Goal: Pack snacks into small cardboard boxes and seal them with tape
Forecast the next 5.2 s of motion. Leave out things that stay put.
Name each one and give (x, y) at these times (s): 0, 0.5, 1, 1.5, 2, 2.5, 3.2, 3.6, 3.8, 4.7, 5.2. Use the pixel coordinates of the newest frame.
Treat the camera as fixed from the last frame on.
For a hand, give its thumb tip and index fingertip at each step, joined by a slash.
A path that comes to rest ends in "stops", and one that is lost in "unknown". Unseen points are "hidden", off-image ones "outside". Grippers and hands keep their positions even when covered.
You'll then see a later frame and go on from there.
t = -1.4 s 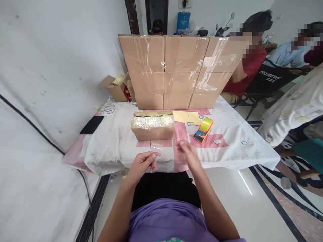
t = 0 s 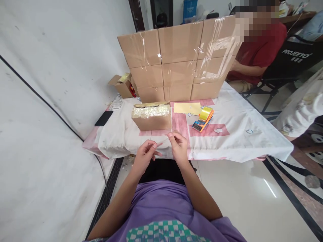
strip of clear tape: (162, 141) (150, 141) (149, 141) (146, 149) (148, 149) (151, 149) (150, 121) (150, 107) (150, 108) (152, 111) (153, 112)
left hand: (158, 144)/(156, 147) (144, 144)/(144, 147) (144, 145)/(143, 150) (142, 145)/(142, 151) (145, 145)/(144, 149) (150, 148)/(150, 149) (148, 127)/(149, 128) (148, 113)/(147, 114) (147, 112)/(146, 114) (146, 115)/(147, 114) (150, 118)/(149, 115)
right hand: (169, 134)/(166, 138) (157, 136)/(154, 139) (154, 138)/(152, 137) (146, 147)/(149, 152) (149, 146)/(154, 152) (151, 147)/(154, 151) (150, 111)/(153, 112) (152, 98)/(154, 101) (153, 99)/(154, 101) (156, 103)/(155, 105) (156, 105)/(156, 102)

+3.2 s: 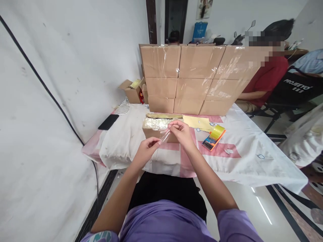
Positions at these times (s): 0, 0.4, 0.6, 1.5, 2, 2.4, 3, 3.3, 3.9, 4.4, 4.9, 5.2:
small cardboard box with taped flaps: (161, 128) (161, 128) (161, 128) (163, 128) (163, 128) (162, 128) (162, 127) (162, 127) (157, 126) (153, 126) stops
strip of clear tape: (165, 135) (164, 119) (163, 120) (164, 122) (164, 124) (164, 125) hidden hidden hidden hidden hidden hidden
small white and blue sticker: (198, 130) hidden hidden hidden hidden hidden hidden hidden (182, 128) (180, 131) (180, 128) (178, 129)
left hand: (162, 142)/(162, 142) (161, 125)/(160, 126) (160, 124)/(158, 125) (158, 127)/(159, 125) (161, 130)/(160, 127) (167, 141)/(160, 130) (165, 143)/(168, 141) (165, 143)/(168, 142) unknown
right hand: (168, 125)/(169, 126) (167, 110)/(168, 113) (167, 111)/(167, 113) (168, 115)/(167, 116) (167, 117)/(168, 114) (167, 117)/(166, 116) unknown

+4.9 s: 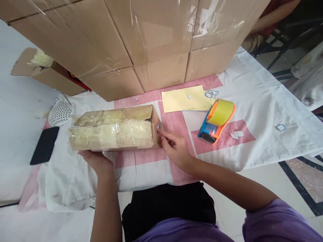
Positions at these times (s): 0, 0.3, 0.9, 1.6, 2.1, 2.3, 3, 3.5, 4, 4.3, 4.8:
small cardboard box with taped flaps: (114, 131) (112, 131) (111, 131) (111, 133) (115, 128) (115, 128) (115, 133) hidden (313, 50) (273, 37) (302, 20)
right hand: (162, 138)/(154, 134) (161, 143)/(152, 131) (160, 142)/(155, 125) (159, 146)/(149, 137) (161, 129)/(158, 125) (159, 128)/(157, 127) (150, 156)/(164, 108) (211, 145)/(266, 83) (268, 82)/outside (239, 64)/(291, 43) (240, 79)/(250, 69)

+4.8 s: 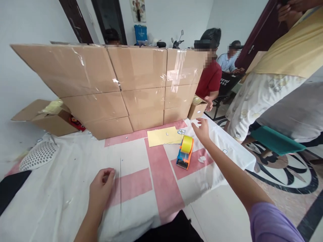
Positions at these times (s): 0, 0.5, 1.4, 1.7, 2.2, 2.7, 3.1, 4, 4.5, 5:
small cardboard box with taped flaps: (50, 117) (50, 117) (49, 116) (7, 122) (106, 186) (108, 193) (106, 190) (107, 178) stops
green and white snack carton: hidden hidden hidden hidden outside outside outside (45, 122) (28, 122) outside
left hand: (114, 171)/(113, 172) (110, 175)/(113, 177) (52, 113)/(53, 114) outside (53, 235)/(70, 215) (75, 239)/(90, 211) (64, 223)/(43, 220) (57, 127)/(53, 128) (42, 124)/(25, 125) (29, 151)/(21, 128)
right hand: (191, 124)/(195, 119) (121, 162)/(122, 155) (120, 160)/(120, 154) (122, 160)/(120, 156) (133, 153)/(128, 150) (133, 186)/(132, 186) (138, 176)/(143, 167) unknown

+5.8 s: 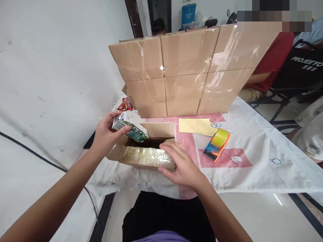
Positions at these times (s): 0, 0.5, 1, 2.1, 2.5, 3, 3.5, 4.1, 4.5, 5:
small cardboard box with taped flaps: (146, 148) (148, 153) (154, 156) (157, 170) (155, 162) (150, 161) (147, 154) (148, 142) (147, 143) (149, 147)
green and white snack carton: (130, 127) (123, 140) (124, 158) (150, 159) (161, 161) (157, 155) (157, 151) (155, 151) (153, 151) (152, 152)
left hand: (130, 125)/(123, 114) (120, 140)/(110, 132) (131, 166)/(135, 150) (144, 172)/(148, 164) (155, 162)/(161, 154) (148, 157)/(153, 153) (147, 160)/(152, 154) (114, 150)/(109, 137) (124, 157)/(121, 152) (118, 172)/(122, 170)
right hand: (159, 167)/(156, 148) (161, 179)/(149, 173) (180, 174)/(166, 174) (173, 193)/(173, 197) (173, 188)/(174, 192) (172, 178)/(172, 182) (173, 168)/(167, 171) (185, 139)/(182, 128) (178, 137)/(172, 140) (179, 141)/(172, 137)

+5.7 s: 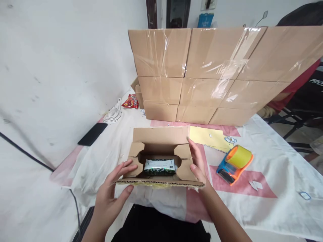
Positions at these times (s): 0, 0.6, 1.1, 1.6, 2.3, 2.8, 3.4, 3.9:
small cardboard box with taped flaps: (160, 159) (161, 161) (161, 166) (164, 166) (167, 168) (170, 171) (172, 169) (165, 165)
left hand: (129, 183)/(123, 163) (131, 172)/(133, 150) (131, 165)/(127, 148) (153, 169)/(159, 157) (161, 151)/(162, 155) (156, 149)/(157, 151) (161, 153)/(161, 150) (169, 172)/(166, 155)
right hand: (191, 165)/(188, 141) (191, 163)/(193, 140) (193, 161)/(192, 140) (197, 163)/(183, 153) (196, 164)/(182, 154) (195, 164)/(183, 153) (195, 161)/(184, 151) (206, 163)/(203, 149)

